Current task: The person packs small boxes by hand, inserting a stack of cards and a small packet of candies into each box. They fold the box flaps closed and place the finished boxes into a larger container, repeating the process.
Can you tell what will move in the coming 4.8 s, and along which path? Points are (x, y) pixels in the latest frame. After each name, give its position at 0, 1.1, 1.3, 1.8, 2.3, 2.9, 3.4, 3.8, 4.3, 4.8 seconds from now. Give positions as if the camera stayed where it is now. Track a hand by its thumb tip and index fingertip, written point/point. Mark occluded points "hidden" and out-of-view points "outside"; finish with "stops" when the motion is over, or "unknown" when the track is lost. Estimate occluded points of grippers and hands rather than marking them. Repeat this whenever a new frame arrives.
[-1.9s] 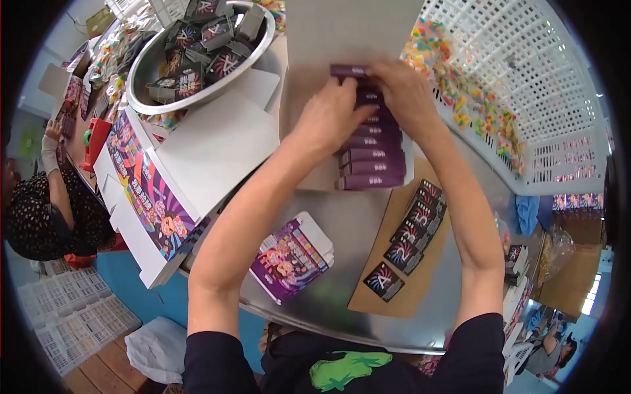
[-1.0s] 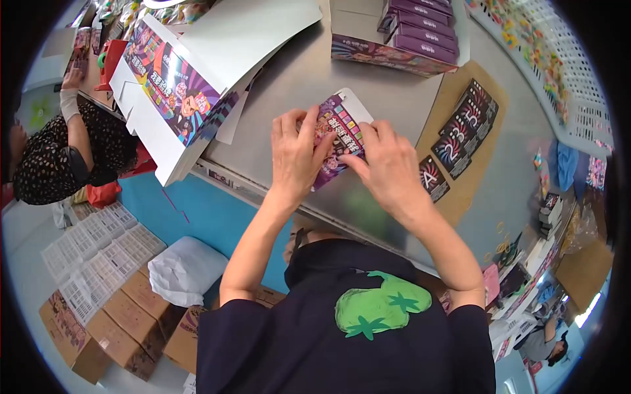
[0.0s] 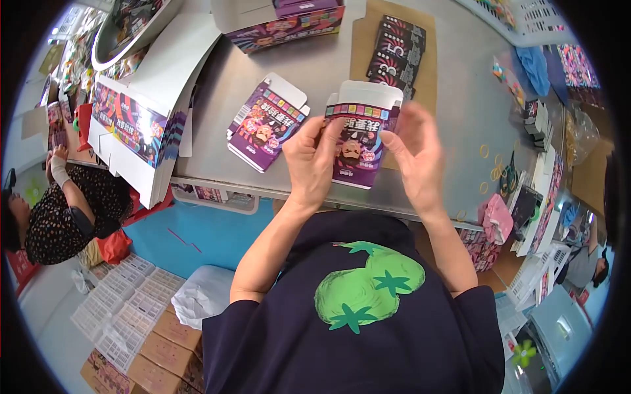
purple printed card box: (359, 140) (370, 208) (370, 208) (368, 210) (358, 160) (362, 144) (355, 147) (355, 146) (355, 146) (339, 159)
stack of black playing cards: (390, 77) (390, 77) (390, 77) (390, 77) (390, 77) (381, 88) (379, 91) (378, 96) (378, 97) (371, 120)
left hand: (349, 130)/(340, 113) (361, 172)/(364, 172) (365, 178)/(369, 179) (356, 207)/(380, 177) (335, 179)/(341, 116) (371, 176)/(353, 112) (370, 181)/(345, 117) (371, 175)/(349, 123) (371, 180)/(346, 115) (366, 196)/(340, 142)
right hand: (395, 126)/(406, 110) (399, 179)/(391, 173) (397, 180)/(388, 175) (380, 205)/(374, 184) (384, 124)/(397, 84) (386, 121)/(391, 76) (386, 96)/(399, 61) (385, 99)/(398, 62) (386, 100)/(394, 75) (380, 152)/(381, 108)

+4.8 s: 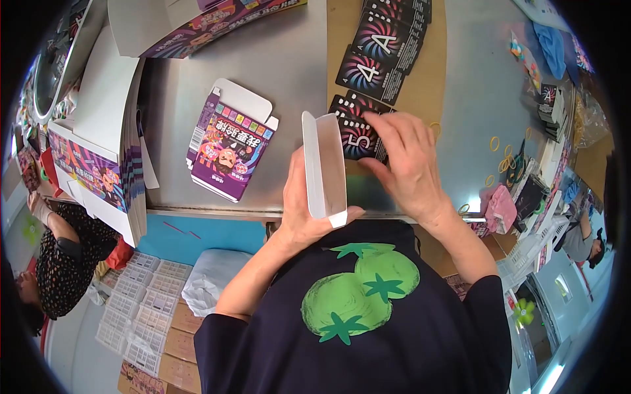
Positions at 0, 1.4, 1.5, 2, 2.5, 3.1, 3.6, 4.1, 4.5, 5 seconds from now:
purple printed card box: (323, 169) (336, 183) (365, 180) (406, 77) (397, 76) (397, 146) (399, 146) (400, 143) (393, 147) hidden
stack of black playing cards: (361, 128) (406, 124) (406, 130) (405, 108) (404, 88) (389, 130) hidden hidden hidden hidden
small packet of colorful candies: hidden hidden hidden hidden outside (393, 1) stops
left hand: (358, 215)/(324, 149) (333, 223)/(341, 152) (358, 220)/(362, 152) (371, 83)/(403, 85) (359, 70)/(391, 83) (354, 151)/(377, 135) (374, 152)/(385, 129) (371, 153)/(387, 130) (369, 165)/(381, 141) unknown
right hand: (374, 160)/(374, 110) (440, 154)/(429, 133) (447, 147)/(431, 132) outside unknown

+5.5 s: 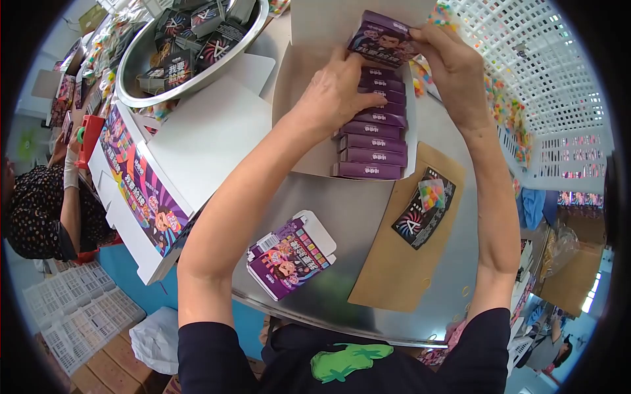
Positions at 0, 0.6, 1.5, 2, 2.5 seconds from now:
purple printed card box: (383, 41) (367, 61) (379, 60) (379, 60) hidden
small packet of colorful candies: (432, 194) (432, 194) (432, 194) (432, 194) (451, 199)
left hand: (379, 100)/(360, 65) (376, 95)/(354, 71) (350, 79)/(382, 101) (351, 227)/(354, 202) (305, 273)/(282, 235)
right hand: (421, 47)/(417, 32) (395, 71)/(391, 59) (426, 108)/(390, 97) (440, 216)/(454, 200) (468, 212)/(470, 204)

